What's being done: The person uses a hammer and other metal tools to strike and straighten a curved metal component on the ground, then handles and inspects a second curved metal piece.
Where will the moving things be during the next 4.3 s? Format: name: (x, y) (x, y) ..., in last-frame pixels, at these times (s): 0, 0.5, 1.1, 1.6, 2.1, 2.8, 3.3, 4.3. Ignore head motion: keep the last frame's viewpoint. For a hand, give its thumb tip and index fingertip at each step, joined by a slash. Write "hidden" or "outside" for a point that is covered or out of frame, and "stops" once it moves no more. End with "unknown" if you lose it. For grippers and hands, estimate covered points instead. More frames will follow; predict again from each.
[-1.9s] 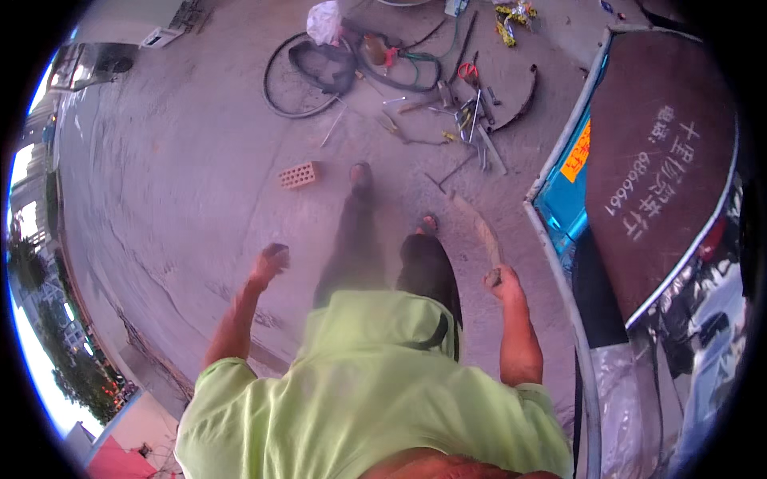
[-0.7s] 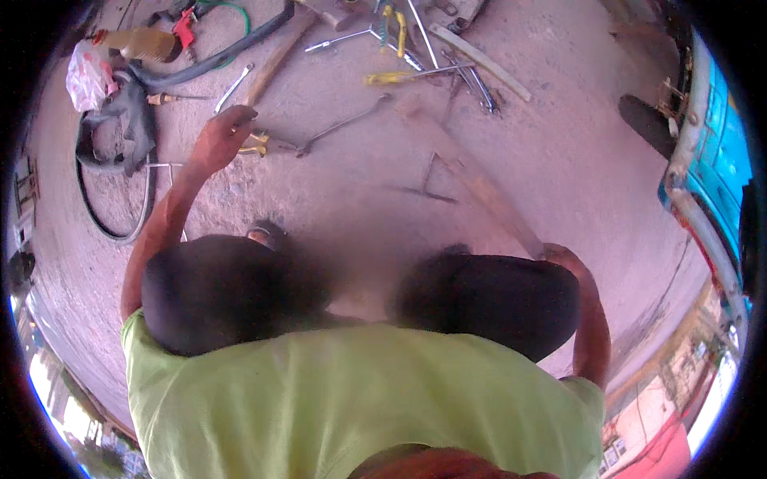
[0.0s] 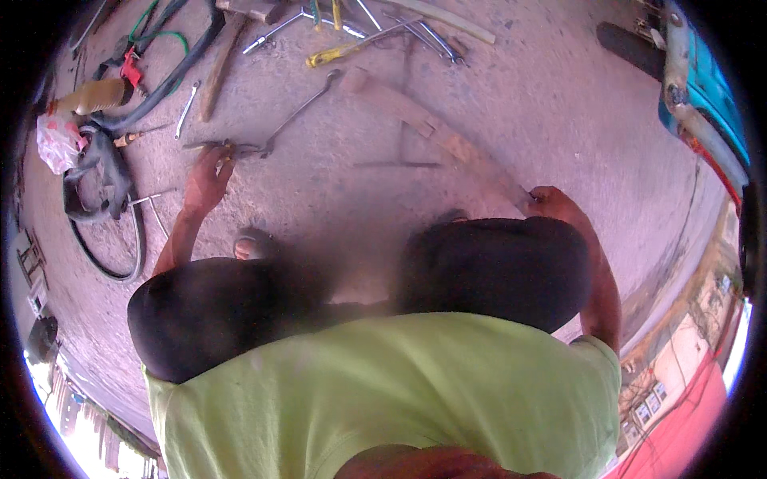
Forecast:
rusty curved leaf spring: (441, 134) (441, 146) (400, 153) (393, 150) (388, 149) (387, 149) (389, 148) (374, 142)
wooden-handled sledgehammer: (223, 60) (223, 60) (223, 60) (223, 60) (223, 60) (213, 46) (219, 36) (266, 136)
yellow-handled pliers: (225, 148) (215, 154) (215, 153) (176, 165) stops
long ring wrench: (300, 111) (300, 111) (300, 111) (300, 111) (278, 109) (182, 195) stops
left hand: (229, 162)/(228, 148) (223, 166)/(223, 152) (217, 155)/(215, 143) (237, 137)/(232, 120) (259, 155)/(264, 138) (201, 106)/(192, 93) (216, 76)/(209, 81) (247, 175)/(240, 161)
right hand: (526, 206)/(531, 206) (511, 209)/(519, 201) (440, 164)/(437, 137) (436, 157)/(436, 135) (429, 157)/(431, 133) (425, 157)/(429, 134) (423, 157)/(430, 133) (420, 143)/(423, 121)

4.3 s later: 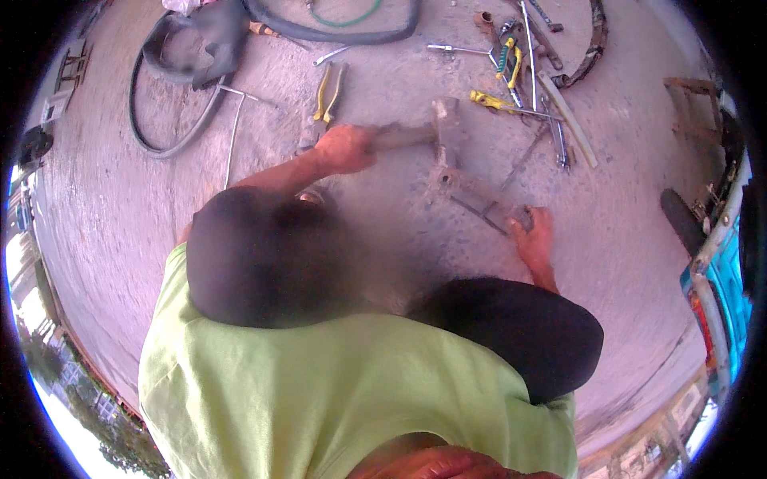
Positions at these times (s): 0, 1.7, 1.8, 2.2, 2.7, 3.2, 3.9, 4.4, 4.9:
rusty curved leaf spring: (482, 200) (498, 156) (499, 155) (488, 156) (512, 178) stops
wooden-handled sledgehammer: (410, 137) (423, 142) (424, 142) (422, 143) (422, 143) (412, 142) (421, 143) (395, 151) (395, 151)
claw hammer with pale handle: (566, 114) (566, 114) (566, 114) (566, 114) (560, 114) (555, 108) (521, 71) (342, 98) (305, 103)
left hand: (373, 155)/(373, 139) (382, 161)/(388, 142) (382, 161)/(388, 143) (383, 160)/(387, 144) (380, 162)/(387, 139) (379, 161)/(381, 147) (402, 154)/(405, 133) (349, 73)/(367, 65) (323, 99)/(326, 99)
right hand: (514, 223)/(526, 208) (515, 191)/(531, 181) (515, 191)/(531, 180) (506, 194)/(524, 182) (572, 151)/(586, 136) (576, 153)/(589, 145) (560, 132)/(572, 123) (395, 139)/(408, 129) (495, 168)/(507, 154)

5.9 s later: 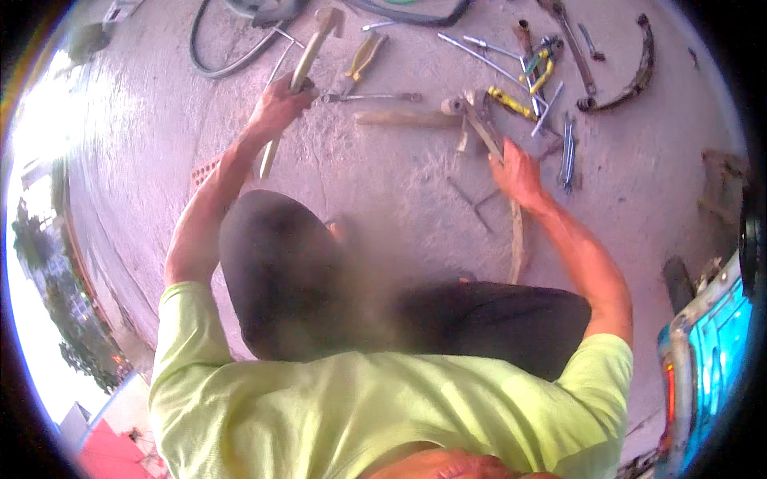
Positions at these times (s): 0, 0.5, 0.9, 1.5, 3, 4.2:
rusty curved leaf spring: (509, 174) (495, 153) (493, 152) (493, 147) (489, 133) (493, 140)
claw hammer with pale handle: (300, 78) (396, 98) (405, 98) (400, 97) (409, 105) (451, 43)
left hand: (318, 96)/(313, 93) (393, 121)/(385, 105) (398, 123)/(388, 109) (395, 123)/(386, 108) (385, 97)/(391, 80) (431, 76)/(437, 48)
right hand: (492, 159)/(502, 152) (495, 162)/(505, 156) (498, 167)/(507, 155) (494, 164)/(510, 161) (485, 147)/(501, 142) (475, 151)/(489, 150)

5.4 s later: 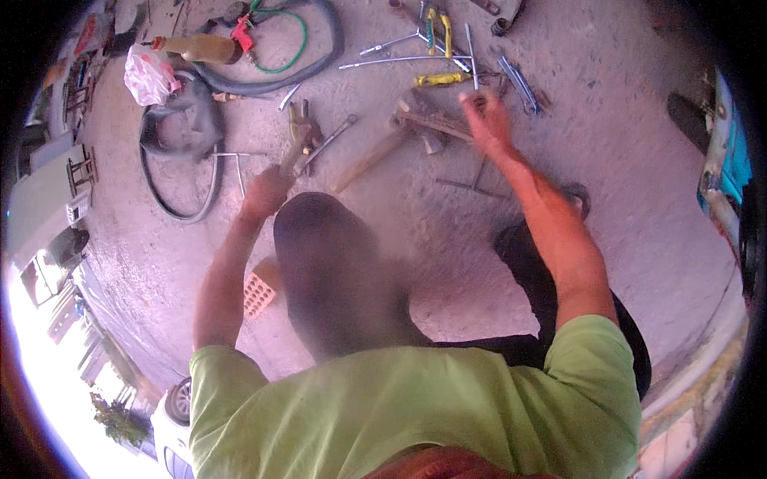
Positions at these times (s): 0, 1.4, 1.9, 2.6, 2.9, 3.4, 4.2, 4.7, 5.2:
claw hammer with pale handle: (295, 150) (303, 159) (301, 158) (298, 159) (298, 157) (299, 111) (351, 122) (304, 95) (319, 126)
long chrome T-handle wrench: (405, 60) (421, 27) (442, 182) (465, 135) (461, 134) (455, 135) (443, 133) stops
left hand: (289, 184)/(287, 180) (303, 182)/(292, 182) (304, 185)/(293, 181) (296, 183)/(288, 181) (297, 182)/(287, 181) (297, 145)/(285, 151) (315, 158)/(300, 133) (304, 146)/(283, 143) (309, 166)/(285, 157)
right hand: (461, 101)/(476, 97) (442, 53)/(449, 51) (502, 196)/(506, 190) (507, 166)/(507, 164) (503, 166)/(503, 164) (501, 168)/(501, 163) (490, 168)/(493, 164) stops

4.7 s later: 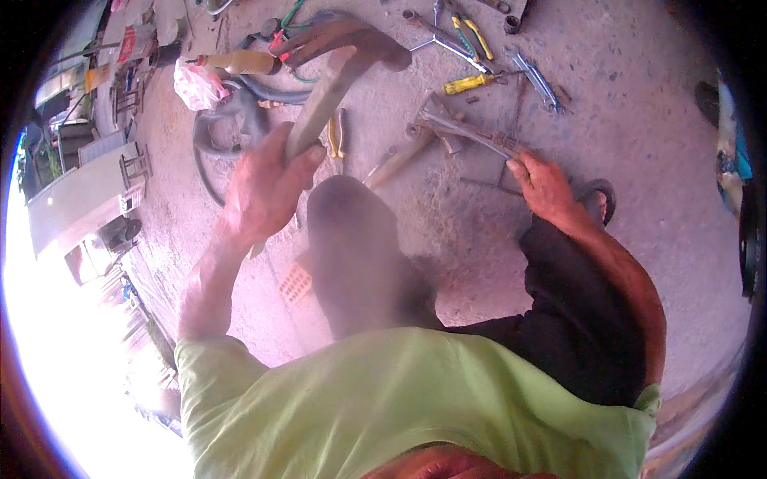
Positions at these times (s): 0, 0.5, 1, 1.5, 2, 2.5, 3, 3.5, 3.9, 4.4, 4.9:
claw hammer with pale handle: (318, 108) (335, 131) (331, 130) (318, 129) (329, 136) (309, 127) (307, 137) (98, 165) (272, 86) (301, 121) (321, 128)
left hand: (317, 148)/(306, 146) (325, 163)/(310, 157) (317, 160)/(309, 145) (322, 161)/(313, 162) (313, 172)/(304, 167) (307, 169)/(303, 157) (309, 171)/(307, 171) (223, 183)/(220, 145) (289, 137)/(286, 136) (303, 163)/(301, 162) (321, 156)/(315, 153)

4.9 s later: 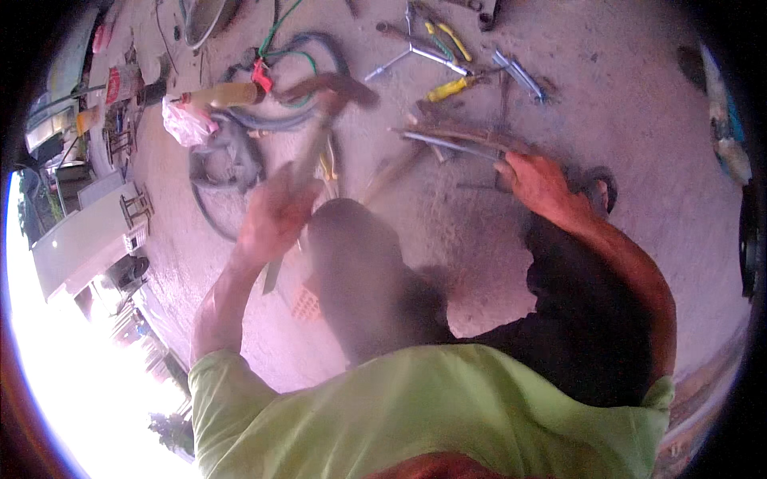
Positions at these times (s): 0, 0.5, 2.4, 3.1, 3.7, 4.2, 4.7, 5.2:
rusty curved leaf spring: (477, 137) (477, 137) (500, 138) (513, 131) (522, 132) (514, 127) (523, 121) (540, 123)
claw hammer with pale handle: (309, 153) (283, 115) (348, 183) stops
long chrome T-handle wrench: (451, 145) (457, 129) (560, 67) stops
left hand: (313, 183)/(307, 179) (315, 160)/(305, 149) (422, 131)/(414, 110) (424, 127)/(416, 106) (428, 118)/(418, 104) (440, 116)/(431, 99) (433, 96)/(422, 96) (432, 97)/(422, 99)
right hand: (504, 161)/(515, 158) (504, 157)/(514, 157) (625, 202)/(631, 197) (600, 231)/(608, 225) (607, 226)/(611, 223) (614, 227)/(615, 224) (636, 178)/(637, 175) (641, 149)/(641, 148)

